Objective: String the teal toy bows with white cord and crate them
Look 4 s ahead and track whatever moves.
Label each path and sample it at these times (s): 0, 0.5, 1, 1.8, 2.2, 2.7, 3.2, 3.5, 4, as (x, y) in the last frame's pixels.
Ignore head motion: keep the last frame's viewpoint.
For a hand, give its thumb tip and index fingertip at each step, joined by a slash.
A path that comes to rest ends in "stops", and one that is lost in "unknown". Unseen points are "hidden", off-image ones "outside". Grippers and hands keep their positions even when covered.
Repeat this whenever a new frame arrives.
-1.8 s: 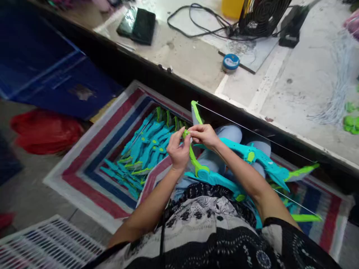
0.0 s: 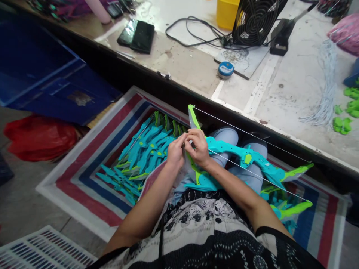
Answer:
teal toy bow with green tips: (234, 194) (239, 196) (242, 197) (237, 196) (236, 196) (233, 195) (233, 196) (232, 195) (237, 199)
left hand: (185, 133)/(189, 137) (182, 138)/(184, 141) (184, 133)/(183, 135) (185, 135)/(185, 136) (185, 136)/(187, 137) (187, 140)/(189, 140) (190, 136)/(191, 138) (192, 137)/(193, 139) (172, 143)/(177, 140)
right hand: (186, 140)/(184, 142) (185, 137)/(184, 139) (185, 132)/(181, 132) (184, 137)/(180, 138) (184, 136)/(184, 140) (189, 136)/(186, 139) (192, 134)/(190, 136) (195, 134)/(192, 138) (221, 138)/(220, 136)

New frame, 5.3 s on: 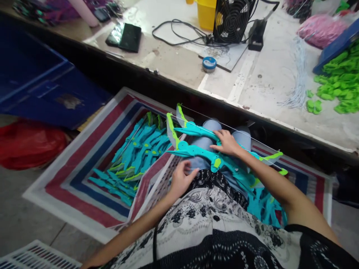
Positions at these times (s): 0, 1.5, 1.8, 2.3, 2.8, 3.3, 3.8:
teal toy bow with green tips: (216, 162) (179, 175) (150, 167) (144, 162) outside (70, 142) (106, 141)
teal toy bow with green tips: (223, 142) (185, 152) (164, 145) (180, 134) outside (75, 139) (109, 140)
left hand: (199, 165)/(193, 160) (175, 148)/(175, 135) (151, 130)/(160, 134) (158, 133)/(163, 125) outside (93, 130)/(90, 136) (121, 139)/(116, 138)
right hand: (211, 145)/(213, 131) (188, 142)/(181, 129) (175, 160)/(166, 141) (200, 136)/(179, 121) (110, 105)/(54, 79) (140, 81)/(124, 69) (144, 80)/(136, 79)

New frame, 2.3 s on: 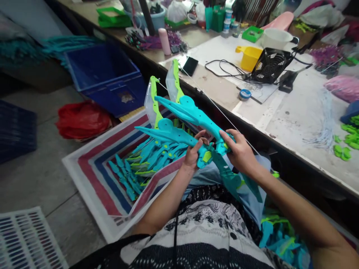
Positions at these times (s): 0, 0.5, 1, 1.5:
teal toy bow with green tips: (206, 156) (131, 103) (124, 128) (140, 135)
teal toy bow with green tips: (222, 143) (139, 97) (126, 128) (141, 135)
left hand: (202, 139)/(203, 134) (133, 93)/(131, 87) (139, 124)/(133, 128) (149, 136)/(146, 134)
right hand: (231, 150)/(218, 133) (175, 110)/(157, 89) (187, 97)/(180, 87) (189, 97)/(183, 95)

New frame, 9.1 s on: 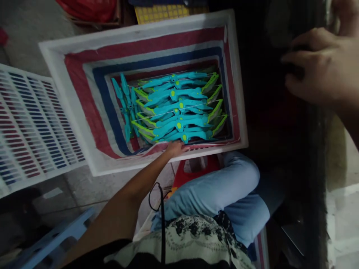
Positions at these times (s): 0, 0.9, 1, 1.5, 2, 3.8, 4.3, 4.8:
left hand: (188, 147)/(185, 149) (182, 138)/(178, 125) (181, 138)/(178, 124) (212, 158)/(211, 150) (274, 259)/(260, 235) outside unknown
right hand: (282, 70)/(279, 51) (283, 70)/(282, 61) (283, 69)/(283, 62) (271, 69)/(281, 47) (296, 243)/(291, 225) (221, 242)/(221, 243) unknown

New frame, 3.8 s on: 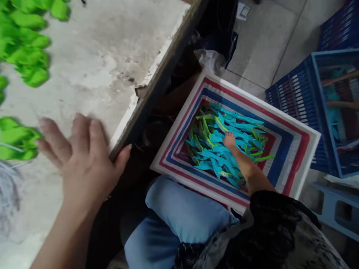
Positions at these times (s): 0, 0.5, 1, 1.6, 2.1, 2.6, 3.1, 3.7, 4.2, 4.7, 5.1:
teal toy bow with green tips: hidden hidden (218, 150) (207, 199) hidden outside outside (142, 251) (142, 253) (144, 254) (139, 256)
teal toy bow with green tips: hidden hidden (225, 150) hidden hidden outside (182, 262) outside stops
small green plastic cap: hidden hidden hidden hidden hidden hidden hidden hidden hidden (58, 115) outside

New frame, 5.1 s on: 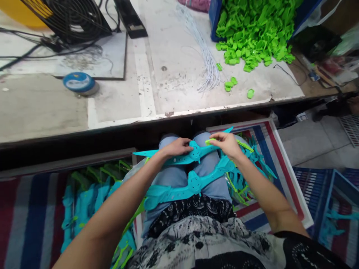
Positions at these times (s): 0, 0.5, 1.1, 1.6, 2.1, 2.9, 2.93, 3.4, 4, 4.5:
small green plastic cap: (209, 141) (193, 149) stops
small green plastic cap: (250, 93) (250, 93) (250, 93) (250, 93) (253, 94) (199, 192) (199, 193) (198, 194) (200, 188) (200, 186)
left hand: (195, 149)/(195, 148) (193, 145)/(193, 147) (197, 146)/(191, 147) (196, 146)/(192, 147) (197, 145)/(196, 142) (195, 180)/(194, 180) (196, 180)/(195, 180) (202, 175)/(196, 179) (202, 179)/(197, 176) (202, 178)/(198, 173)
right hand: (208, 141)/(209, 138) (193, 146)/(196, 149) (194, 147)/(197, 151) (190, 153)/(193, 145) (253, 97)/(252, 95) (197, 185)/(199, 180) (197, 184)/(199, 181) (199, 181)/(202, 183) (197, 182)/(200, 172) (196, 183)/(200, 173)

